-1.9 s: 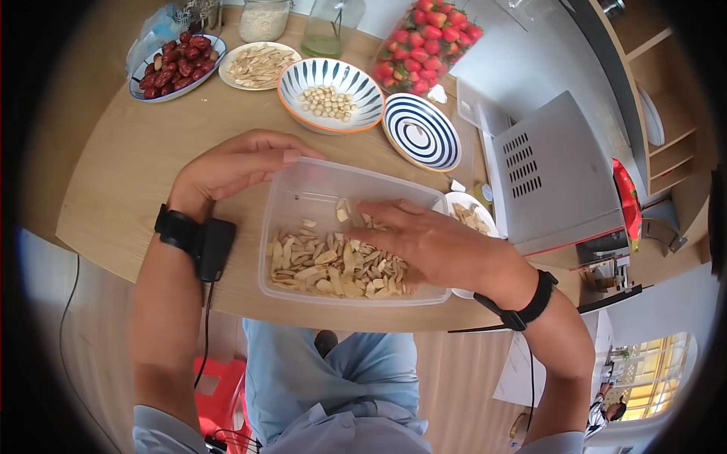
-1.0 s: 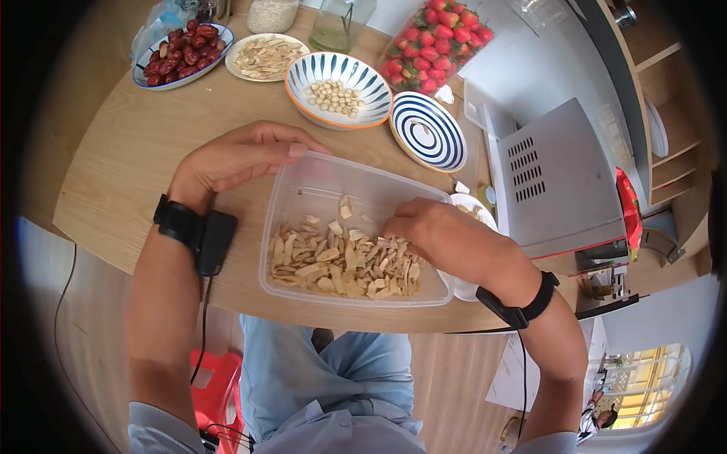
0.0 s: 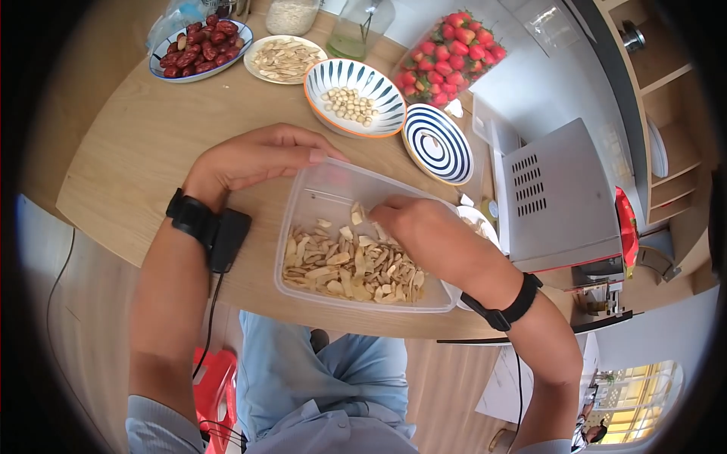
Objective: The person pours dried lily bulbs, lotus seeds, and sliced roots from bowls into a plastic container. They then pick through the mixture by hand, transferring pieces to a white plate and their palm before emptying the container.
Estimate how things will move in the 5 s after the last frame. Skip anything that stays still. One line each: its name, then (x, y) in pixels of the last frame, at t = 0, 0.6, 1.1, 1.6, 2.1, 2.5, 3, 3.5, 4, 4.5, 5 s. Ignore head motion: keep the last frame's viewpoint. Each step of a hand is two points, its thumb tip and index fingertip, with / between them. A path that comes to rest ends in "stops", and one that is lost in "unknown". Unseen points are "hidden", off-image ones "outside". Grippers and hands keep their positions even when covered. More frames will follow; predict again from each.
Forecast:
first pinch of dried root slices: hidden hidden (403, 232) (411, 229) (414, 223) (418, 241) (421, 248) (494, 253) hidden hidden hidden
right hand: (395, 231)/(384, 219) (400, 236)/(384, 228) (412, 237)/(402, 230) (411, 240)/(401, 236) (407, 235)/(401, 232) (421, 251)/(414, 242) (429, 253)/(426, 243) (498, 256)/(496, 253) (428, 241)/(416, 231) (391, 249)/(370, 238) (360, 281)/(328, 252)

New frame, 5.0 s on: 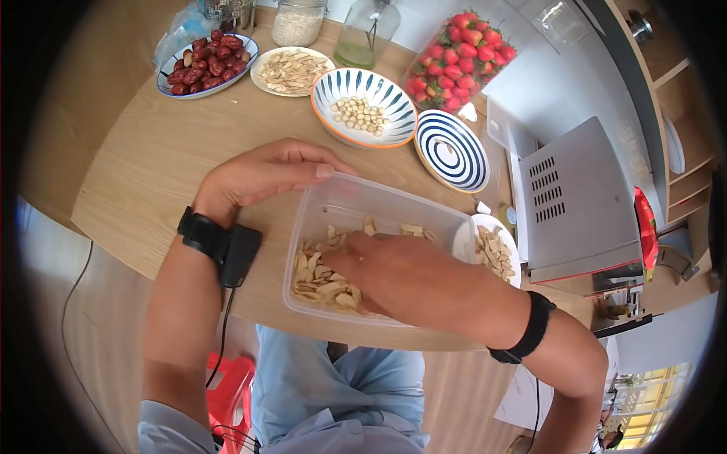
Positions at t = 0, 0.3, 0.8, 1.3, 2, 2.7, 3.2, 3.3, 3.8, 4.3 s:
thin dried root sliver: hidden hidden (369, 260) (525, 263) hidden hidden hidden hidden hidden hidden
bunch of long dried root slices: hidden hidden hidden hidden hidden hidden (379, 255) (385, 258) (392, 261) (455, 253)
right hand: (370, 296)/(338, 266) (355, 283)/(341, 278) (373, 267)/(365, 264) (523, 259)/(518, 255) (483, 260)/(459, 242) (372, 296)/(351, 287) (386, 272)/(366, 259) (390, 274)/(370, 261) (407, 265)/(385, 255) (464, 255)/(448, 243)

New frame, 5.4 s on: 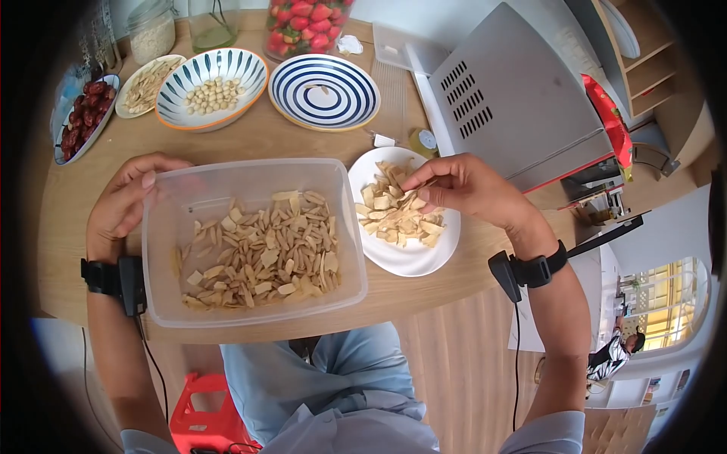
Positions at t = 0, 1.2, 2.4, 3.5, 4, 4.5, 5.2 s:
clear plastic container: (252, 243) (253, 241) (232, 240) stops
bunch of long dried root slices: (416, 195) (428, 181) hidden hidden hidden hidden hidden
small dried root piece: hidden hidden hidden (268, 217) (342, 202) hidden hidden
right hand: (420, 198)/(405, 189) (436, 187)/(422, 172) (288, 261)/(245, 241) (276, 216)/(268, 214) (352, 198)/(344, 195) (362, 195)/(343, 179) (307, 224)/(290, 225)

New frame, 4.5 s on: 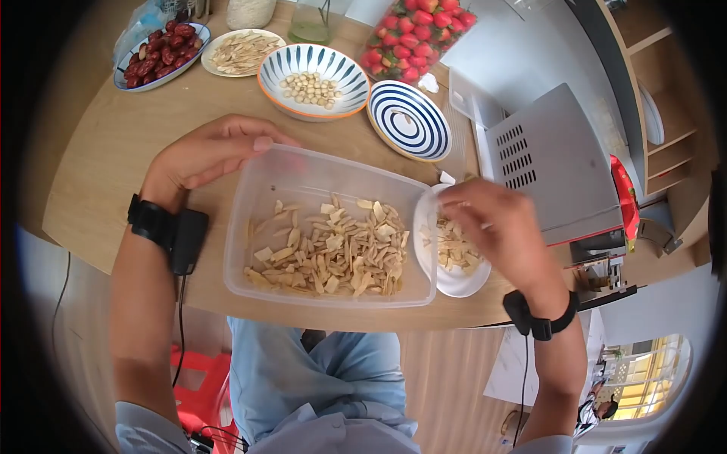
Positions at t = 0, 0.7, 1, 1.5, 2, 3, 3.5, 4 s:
small pale root slice: hidden hidden hidden (379, 225) (476, 225) hidden hidden hidden
right hand: (452, 220)/(442, 204) (395, 232)/(378, 229) (394, 229)/(384, 225) (393, 221)/(382, 216) (484, 229)/(476, 223) (353, 234)/(350, 231) (362, 254)/(355, 241) (366, 263)/(356, 249)

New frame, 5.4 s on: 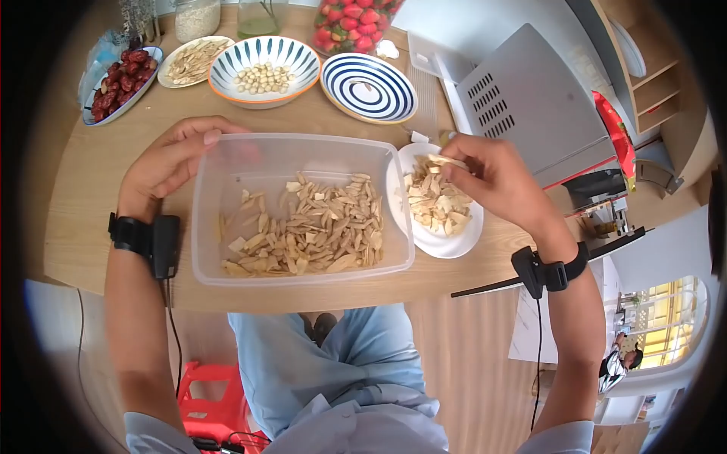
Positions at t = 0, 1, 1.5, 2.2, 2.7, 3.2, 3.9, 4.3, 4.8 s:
clear plastic container: (300, 209) (295, 204) (292, 204) (283, 204) (280, 203) (275, 201) (279, 203) stops
small dried root piece: hidden hidden (304, 218) (443, 190) hidden hidden hidden hidden hidden
right hand: (444, 173)/(443, 166) (320, 233)/(293, 223) (318, 217)/(299, 216) (454, 185)/(442, 173) (269, 241)/(229, 220) (266, 239)/(239, 240) (264, 237)/(252, 231) (276, 220)/(264, 216) (290, 203)/(277, 202)

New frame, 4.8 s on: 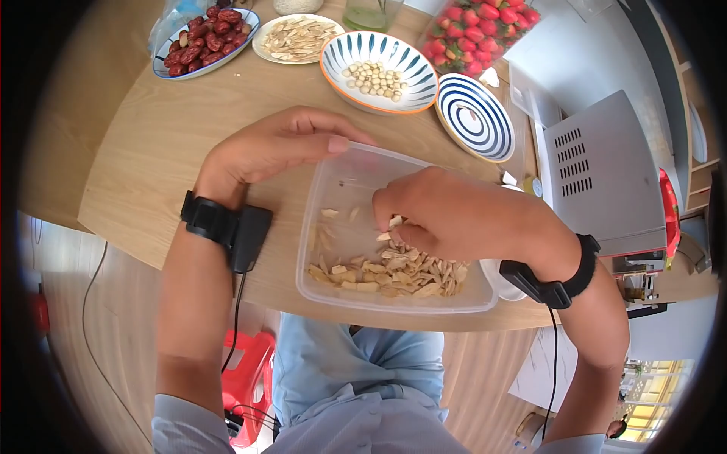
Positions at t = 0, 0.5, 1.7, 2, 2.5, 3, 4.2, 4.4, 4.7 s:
bunch of pale root slices: (393, 227) (460, 228) hidden hidden hidden hidden hidden hidden hidden
small pinch of dried root slices: hidden hidden hidden hidden hidden hidden (419, 240) (443, 240) (535, 234)
right hand: (405, 231)/(391, 226) (467, 226)/(460, 223) (411, 281)/(376, 270) (407, 267)/(391, 258) (419, 250)/(408, 245) (427, 241)/(413, 233) (423, 256)/(416, 244) (459, 243)/(453, 230) (537, 243)/(538, 225)

